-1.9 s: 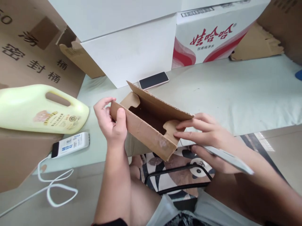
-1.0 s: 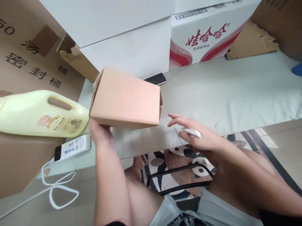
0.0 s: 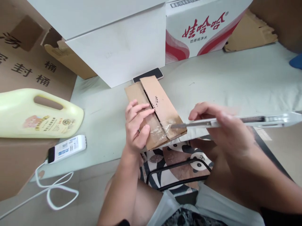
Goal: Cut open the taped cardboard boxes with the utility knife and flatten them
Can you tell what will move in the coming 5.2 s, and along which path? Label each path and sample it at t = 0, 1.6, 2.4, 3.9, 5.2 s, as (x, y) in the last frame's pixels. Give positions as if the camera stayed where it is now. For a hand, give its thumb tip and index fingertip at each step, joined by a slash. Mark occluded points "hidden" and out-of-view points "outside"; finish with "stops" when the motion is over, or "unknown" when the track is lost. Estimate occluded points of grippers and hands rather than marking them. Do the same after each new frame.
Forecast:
small brown cardboard box: (156, 112) (156, 111) (139, 103) (150, 97) (142, 109)
white utility knife: (241, 122) (226, 137) (193, 117) (189, 117) (200, 119)
left hand: (150, 125)/(156, 113) (145, 129)/(145, 116) (124, 120)/(127, 110) (137, 123)/(132, 122) (107, 116)/(118, 120)
right hand: (214, 114)/(190, 125) (178, 139)/(176, 144) (175, 107)/(177, 108) (171, 118)/(184, 105) (179, 111)/(192, 105)

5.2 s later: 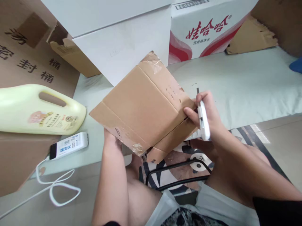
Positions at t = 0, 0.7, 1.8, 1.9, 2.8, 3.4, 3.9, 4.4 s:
small brown cardboard box: (144, 108) (144, 110) outside outside (253, 34) stops
white utility knife: (203, 117) (235, 107) outside outside (168, 131) (162, 133) (160, 136) (159, 135)
left hand: (111, 113)/(121, 117) (107, 112)/(108, 107) (128, 106)/(137, 104) (128, 106)/(136, 104) (115, 112)/(122, 113) (106, 91)/(105, 91) unknown
right hand: (183, 110)/(195, 104) (202, 93)/(207, 97) outside outside (163, 123)/(159, 121) (160, 123)/(154, 122) (158, 124)/(153, 124) (158, 124)/(153, 123)

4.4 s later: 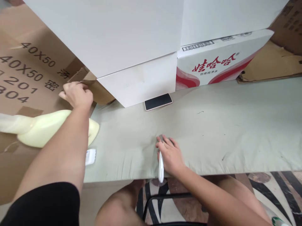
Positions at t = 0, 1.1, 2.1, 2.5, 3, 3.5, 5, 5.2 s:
brown cardboard box with jagged seam: hidden (133, 139) (136, 154) (143, 161) (142, 162) (144, 151) (144, 126) (160, 129)
white utility knife: (161, 164) (179, 143) (203, 166) (228, 206) (225, 212) (201, 189) (213, 152) (212, 167)
right hand: (161, 151)/(156, 149) (172, 132)/(175, 129) (177, 141)/(182, 138) (196, 169)/(203, 171) (192, 177)/(197, 176) (171, 164)/(177, 160) (187, 137)/(193, 132) (182, 150)/(189, 141)

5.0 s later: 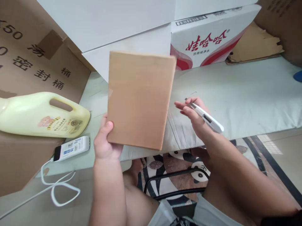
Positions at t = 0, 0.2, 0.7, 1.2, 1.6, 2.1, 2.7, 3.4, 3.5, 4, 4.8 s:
brown cardboard box with jagged seam: (140, 100) (157, 100) (150, 119) (188, 145) stops
white utility knife: (206, 117) (207, 125) (197, 131) (243, 123) (213, 130) (205, 128) (202, 129) (204, 130) (205, 130) (206, 132) (214, 130)
left hand: (115, 120)/(117, 115) (132, 119)/(139, 120) (144, 128)/(143, 110) (178, 156)/(186, 145) (167, 141)/(173, 122) (167, 141)/(173, 125) (167, 140)/(173, 126) stops
right hand: (183, 107)/(188, 104) (180, 114)/(185, 109) (172, 118)/(177, 114) (197, 101)/(195, 101) (177, 114)/(178, 111) (175, 112)/(181, 113) (177, 114)/(179, 114) (178, 117)/(180, 115) (179, 117)/(181, 115) (178, 118)/(181, 115) (182, 117)/(183, 115)

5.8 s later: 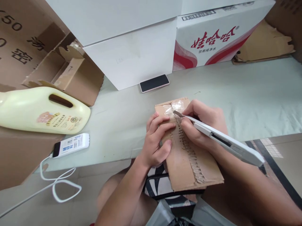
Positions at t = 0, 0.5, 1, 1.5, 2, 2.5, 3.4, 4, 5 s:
brown cardboard box with jagged seam: (188, 145) (188, 145) (188, 146) (161, 128) (160, 114) (159, 114) (158, 116) (156, 113) (154, 113)
white utility knife: (221, 139) (213, 137) (214, 141) (221, 115) (195, 116) (201, 114) (195, 118) (207, 116) hidden
left hand: (167, 141)/(175, 127) (167, 140)/(175, 128) (167, 140)/(175, 127) (135, 121)/(140, 112) (134, 123)/(134, 115) (132, 122)/(127, 113) (141, 126)/(132, 116) (136, 125)/(126, 118) (132, 122)/(133, 120)
right hand: (184, 121)/(189, 120) (182, 119)/(186, 118) (183, 122)/(189, 123) (198, 100)/(202, 98) (178, 108)/(183, 109) (180, 109)/(188, 106) (176, 114)/(185, 110) (184, 110)/(191, 106) unknown

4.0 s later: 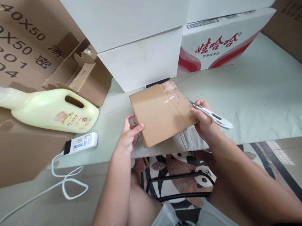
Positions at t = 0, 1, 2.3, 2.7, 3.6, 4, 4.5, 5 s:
brown cardboard box with jagged seam: (163, 113) (161, 113) (161, 113) (158, 113) (151, 110) (132, 94) (158, 106) (156, 103)
white utility knife: (212, 116) hidden (247, 121) (222, 134) (245, 121) (238, 101) (207, 110) (208, 114)
left hand: (145, 124)/(134, 117) (141, 121)/(141, 120) (165, 130)/(166, 131) (169, 132)/(161, 133) (163, 130)/(154, 131) (106, 121)/(112, 116) (125, 114)/(129, 113) (122, 124)/(130, 111)

